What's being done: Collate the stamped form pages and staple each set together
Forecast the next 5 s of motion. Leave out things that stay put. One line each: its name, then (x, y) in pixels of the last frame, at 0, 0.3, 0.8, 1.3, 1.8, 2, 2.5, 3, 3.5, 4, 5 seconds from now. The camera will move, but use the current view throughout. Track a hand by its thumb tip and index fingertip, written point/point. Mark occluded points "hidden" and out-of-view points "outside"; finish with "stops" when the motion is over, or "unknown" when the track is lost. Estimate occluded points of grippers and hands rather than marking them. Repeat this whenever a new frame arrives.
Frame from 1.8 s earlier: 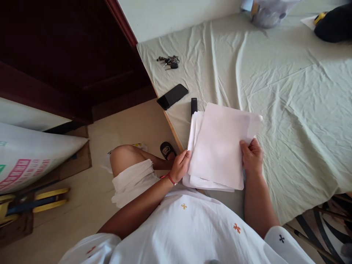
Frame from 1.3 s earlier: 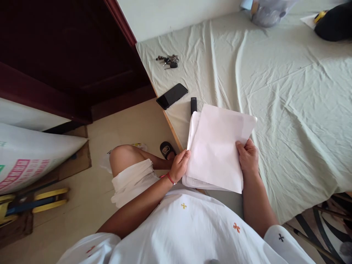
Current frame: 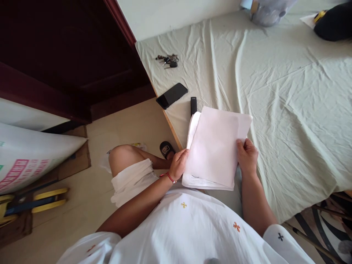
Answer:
stack of stamped form pages: (209, 152) (208, 154) (212, 151) (211, 151) (212, 151) (212, 151) (211, 151) (212, 148) (234, 117) (241, 148) (217, 117)
loose white paper sheets: (217, 146) (224, 142) (221, 145) (217, 147) (214, 150) hidden hidden hidden hidden hidden hidden
left hand: (189, 149)/(190, 157) (191, 149)/(191, 156) (191, 149)/(195, 154) (192, 149)/(195, 155) (190, 149)/(194, 155) (189, 149)/(193, 157) (192, 150)/(190, 160) (194, 151)/(197, 155) (195, 143)/(197, 143) (204, 140)/(207, 135) (186, 128)/(187, 118)
right hand: (238, 141)/(242, 150) (246, 140)/(249, 149) unknown

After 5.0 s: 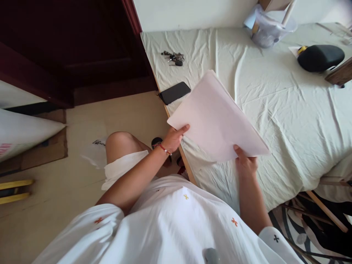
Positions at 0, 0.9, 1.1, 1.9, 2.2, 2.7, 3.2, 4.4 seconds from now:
stack of stamped form pages: (217, 120) (229, 140) (225, 144) (221, 139) (219, 148) (224, 148) (220, 149) (213, 146)
left hand: (190, 126)/(189, 117) (197, 135)/(198, 129) (194, 137)/(196, 135) (190, 135)/(187, 142) (198, 138)/(192, 143) (195, 128)/(197, 127) (198, 131)/(205, 131) (190, 118)/(189, 116)
right hand: (234, 145)/(242, 138) (242, 150)/(245, 145) (238, 150)/(240, 146) (239, 154)/(240, 152) (248, 150)/(256, 137) (237, 142)/(238, 145) (233, 144)/(233, 145) (225, 131)/(225, 135)

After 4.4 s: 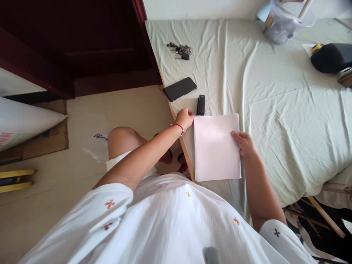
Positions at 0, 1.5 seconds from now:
left hand: (195, 116)/(194, 114) (195, 140)/(199, 146)

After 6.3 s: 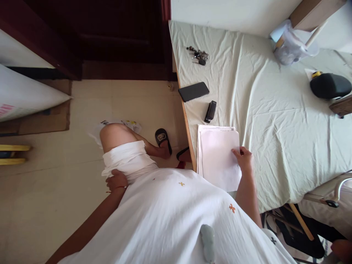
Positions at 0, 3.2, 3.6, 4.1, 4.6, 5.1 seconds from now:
stack of stamped form pages: (219, 155) (219, 155) (219, 155) (206, 150) (209, 151) (215, 154)
loose white paper sheets: hidden (232, 160) (230, 160) (225, 157) (239, 156) (255, 155)
right hand: (233, 149)/(236, 150) (245, 153)/(246, 154) (243, 153)/(243, 152) (237, 149)/(238, 149) unknown

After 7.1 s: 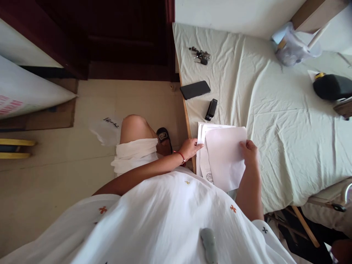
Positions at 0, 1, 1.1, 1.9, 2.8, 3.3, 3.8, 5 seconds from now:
loose white paper sheets: hidden (226, 155) (227, 155) (234, 164) (255, 166) (228, 153) (226, 149) (222, 148)

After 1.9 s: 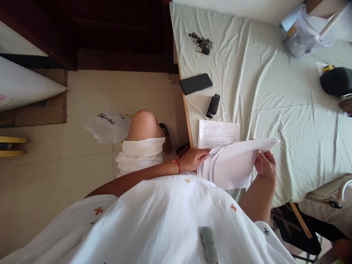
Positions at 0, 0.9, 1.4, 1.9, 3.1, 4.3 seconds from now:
stack of stamped form pages: (218, 138) (218, 138) (218, 138) (218, 138) (208, 150) (208, 150)
loose white paper sheets: (235, 163) (257, 166) (230, 152) (227, 148) stops
right hand: (257, 150)/(257, 148) (267, 154)/(266, 153) (244, 142)/(244, 141) (242, 137)/(242, 137) (239, 139)/(240, 138) (241, 140)/(241, 139)

